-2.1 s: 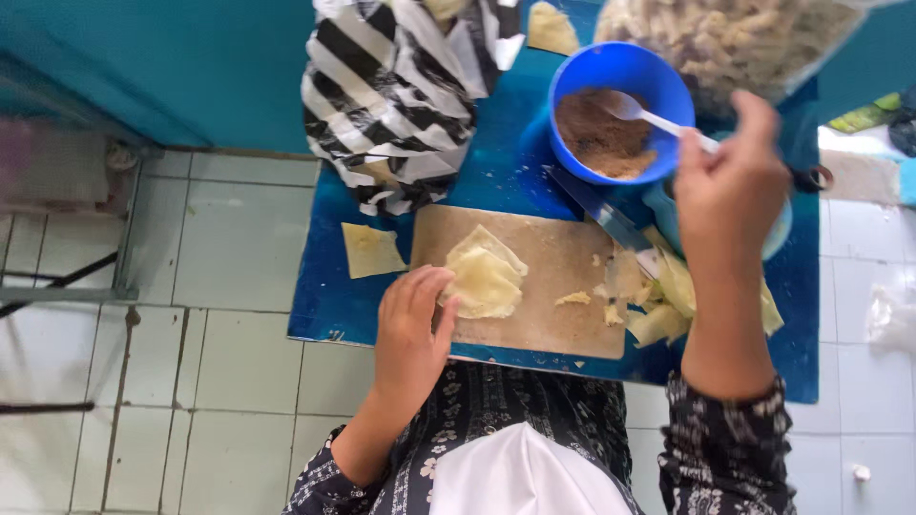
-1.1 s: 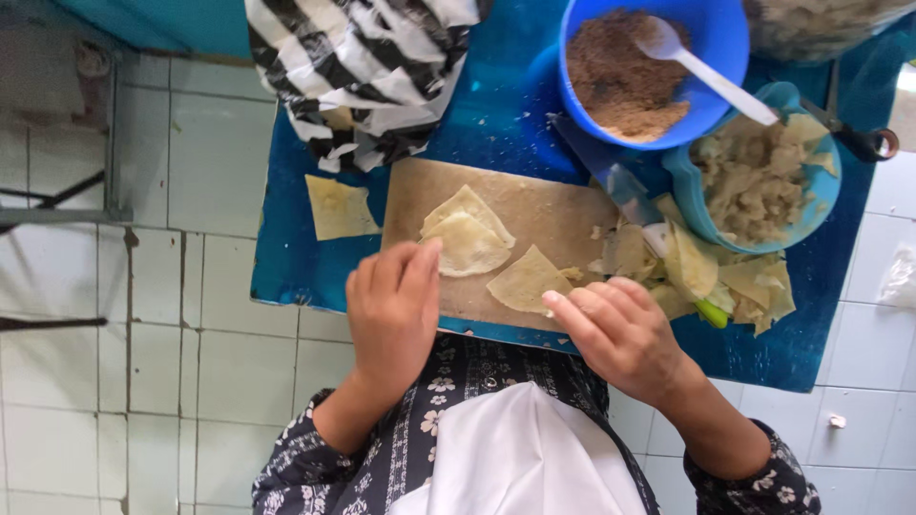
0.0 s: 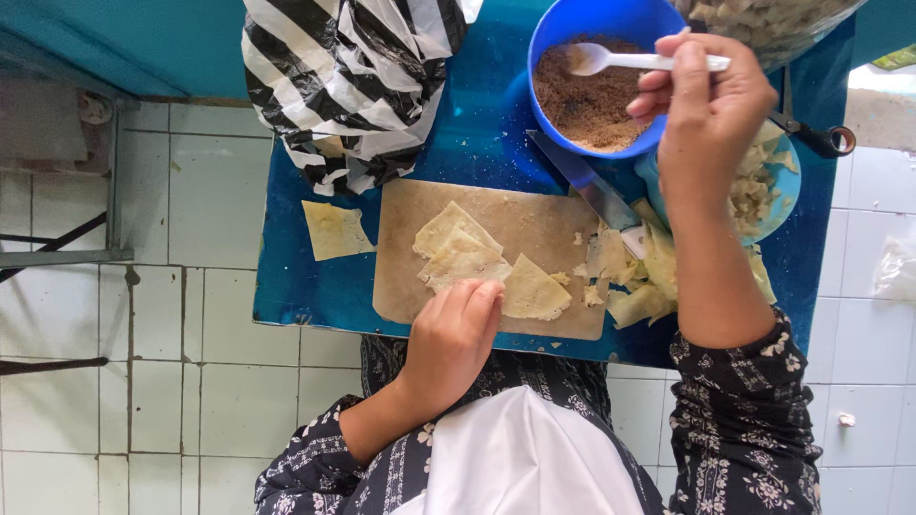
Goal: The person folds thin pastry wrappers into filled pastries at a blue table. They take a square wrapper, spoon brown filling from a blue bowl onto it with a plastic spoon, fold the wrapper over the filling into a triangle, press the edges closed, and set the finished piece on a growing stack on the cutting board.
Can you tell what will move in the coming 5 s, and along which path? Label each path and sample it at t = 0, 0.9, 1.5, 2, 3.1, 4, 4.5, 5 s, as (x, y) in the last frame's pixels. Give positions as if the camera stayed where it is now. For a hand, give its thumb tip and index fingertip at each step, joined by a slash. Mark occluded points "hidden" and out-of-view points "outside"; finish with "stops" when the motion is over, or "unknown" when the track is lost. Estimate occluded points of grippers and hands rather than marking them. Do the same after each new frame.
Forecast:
white plastic spoon: (644, 61) (665, 137) (679, 134) (653, 236) (685, 74) (645, 88) stops
left hand: (499, 302)/(497, 285) (490, 314)/(491, 281) (493, 313)/(492, 281) (497, 311)/(491, 279) (509, 302)/(510, 279) (516, 312)/(507, 296) (506, 330)/(521, 297) (509, 325)/(519, 304)
right hand: (690, 52)/(666, 47) (733, 128)/(705, 134) (751, 135)/(727, 138) (738, 238)/(713, 243) (733, 92)/(725, 86) (554, 304)/(548, 293) (556, 320)/(539, 298) (548, 310)/(552, 301)

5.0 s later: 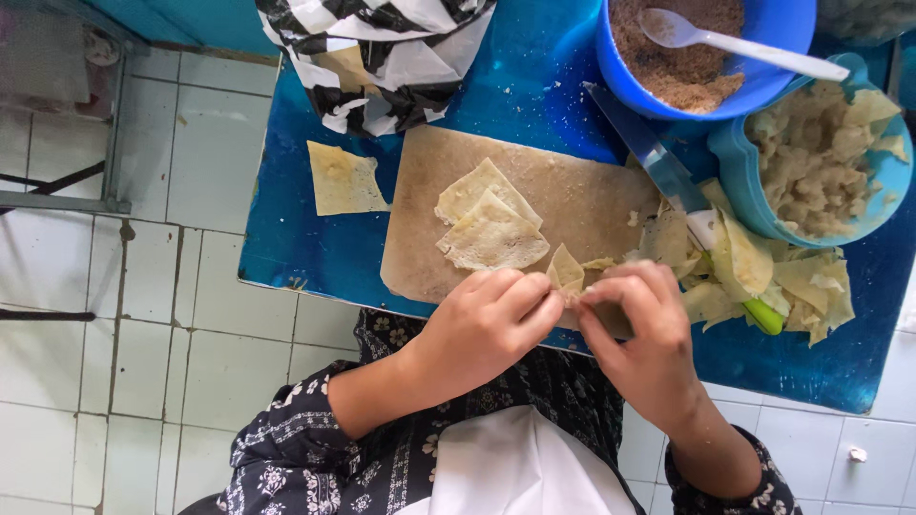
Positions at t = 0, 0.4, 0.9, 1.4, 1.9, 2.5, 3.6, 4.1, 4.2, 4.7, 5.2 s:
white plastic spoon: (741, 46) (741, 46) (741, 46) (741, 46) (741, 46) (741, 46) (741, 46) (741, 46) (741, 46) (741, 46) (726, 24)
pale yellow pastry wrapper: (491, 236) (491, 236) (491, 236) (491, 236) (491, 236) (491, 236) (491, 236) (525, 250) (542, 263) stops
left hand: (538, 321)/(554, 297) (533, 311)/(551, 288) (554, 279)/(545, 274) (536, 331)/(554, 304) (545, 331)/(568, 300) (540, 322)/(551, 281) (459, 223)/(452, 201) (459, 216)/(455, 203) (457, 215)/(454, 199) (511, 278)/(497, 256) (517, 273)/(505, 248)
right hand: (582, 308)/(589, 298) (577, 301)/(577, 286) (571, 299)/(573, 279) (580, 328)/(588, 307) (579, 323)/(578, 300) (585, 317)/(579, 285) unknown

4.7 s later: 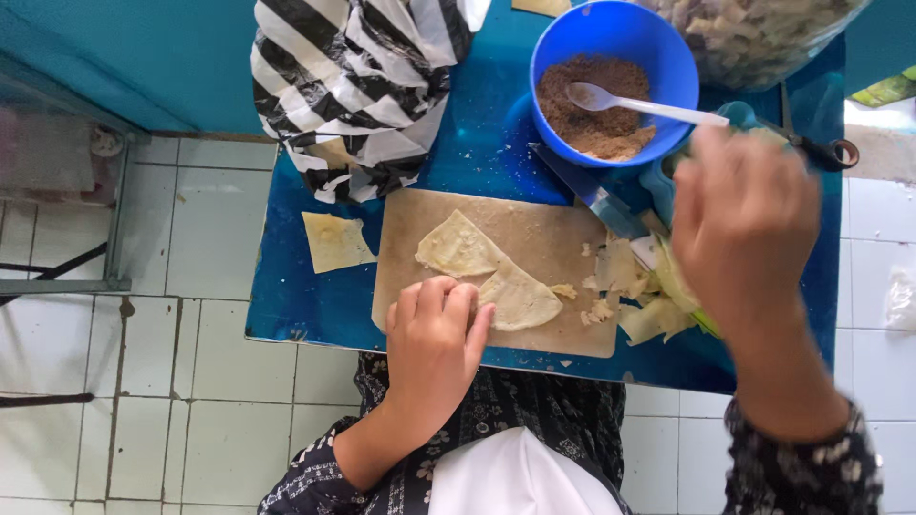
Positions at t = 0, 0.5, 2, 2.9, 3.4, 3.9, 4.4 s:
white plastic spoon: (646, 106) (629, 90) (529, 329) (616, 106) stops
left hand: (489, 310)/(475, 292) (495, 305)/(480, 284) (479, 302)/(466, 285) (494, 322)/(490, 305) (499, 321)/(489, 304) (489, 345)/(493, 308) (490, 327)/(492, 305)
right hand: (673, 180)/(685, 146) (632, 75)/(626, 73) (584, 383)/(578, 369) (635, 242)/(642, 242) (543, 321)/(533, 307) (539, 333)/(524, 314) (531, 313)/(530, 300)

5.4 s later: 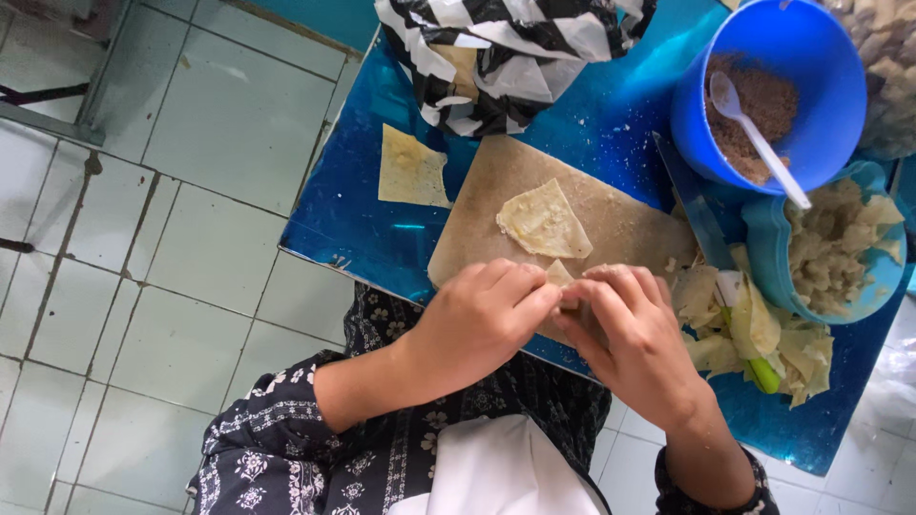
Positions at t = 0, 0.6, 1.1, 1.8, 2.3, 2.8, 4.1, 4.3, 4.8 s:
white plastic spoon: (756, 139) (756, 139) (756, 139) (756, 139) (756, 139) (751, 140) (813, 117) (821, 119) (656, 282)
pale yellow pastry wrapper: (561, 282) (561, 294) (563, 288) (577, 286) outside hidden hidden hidden hidden
pale yellow pastry wrapper: (544, 222) (544, 222) (544, 222) (544, 222) (545, 231) (607, 265) (554, 259) stops
left hand: (547, 317)/(554, 290) (546, 309)/(542, 294) (535, 321)/(555, 281) (511, 226)/(502, 201) (515, 218)/(504, 212) (578, 251)/(581, 237) (529, 256)/(523, 250) (531, 256)/(518, 253) (525, 257)/(513, 256)
right hand: (565, 317)/(571, 295) (566, 317)/(568, 299) (576, 315)/(576, 290) (564, 283)/(571, 273) outside (771, 189)/(799, 177) (873, 103)/(828, 107) (892, 117)/(849, 118) (732, 297)/(700, 287)

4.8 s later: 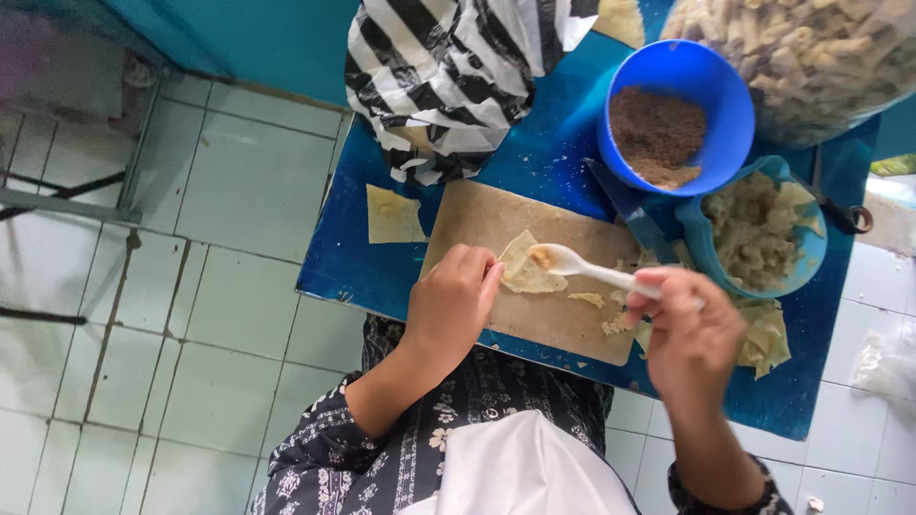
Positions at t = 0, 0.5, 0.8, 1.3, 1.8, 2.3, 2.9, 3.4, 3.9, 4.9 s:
white plastic spoon: (613, 276) (552, 304) (659, 248) (692, 165) stops
left hand: (500, 269)/(490, 270) (509, 269)/(498, 263) (511, 276)/(509, 270) (510, 289)/(509, 278) (511, 293)/(512, 276) (497, 314)/(514, 278) (504, 288)/(508, 279) (501, 288)/(505, 278) (502, 279)/(510, 256) (503, 277)/(510, 231)
right hand: (678, 280)/(653, 275) (582, 355)/(579, 341) (674, 290)/(676, 285) (594, 274)/(609, 271) (545, 294)/(542, 281) (549, 318)/(536, 288) (528, 296)/(532, 283) (535, 289)/(533, 277) (524, 286)/(526, 269) (536, 281)/(534, 256)

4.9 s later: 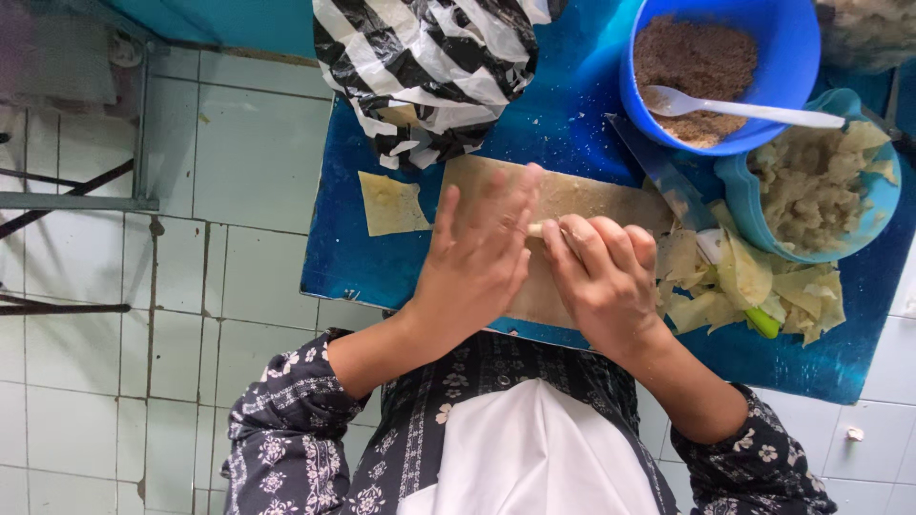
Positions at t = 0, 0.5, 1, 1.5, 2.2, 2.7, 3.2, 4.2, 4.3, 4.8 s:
pale yellow pastry wrapper: (542, 229) (635, 142) hidden hidden hidden hidden hidden hidden hidden hidden
triangular pastry wrapper stack: hidden outside outside outside (635, 40) (614, 134) (606, 250) (544, 294) (554, 293) (567, 283)
left hand: (518, 247)/(523, 196) (491, 252)/(466, 188) (486, 262)/(460, 197) (419, 116)/(411, 49) (441, 205)/(432, 180) (517, 217)/(556, 193) (574, 289)/(601, 252) (549, 318)/(551, 314) stops
right hand: (555, 249)/(551, 223) (685, 160)/(705, 138) outside outside outside (649, 124)/(639, 98) (595, 276)/(604, 264) (568, 310)/(567, 299) (577, 302)/(573, 296) (589, 294)/(585, 291)

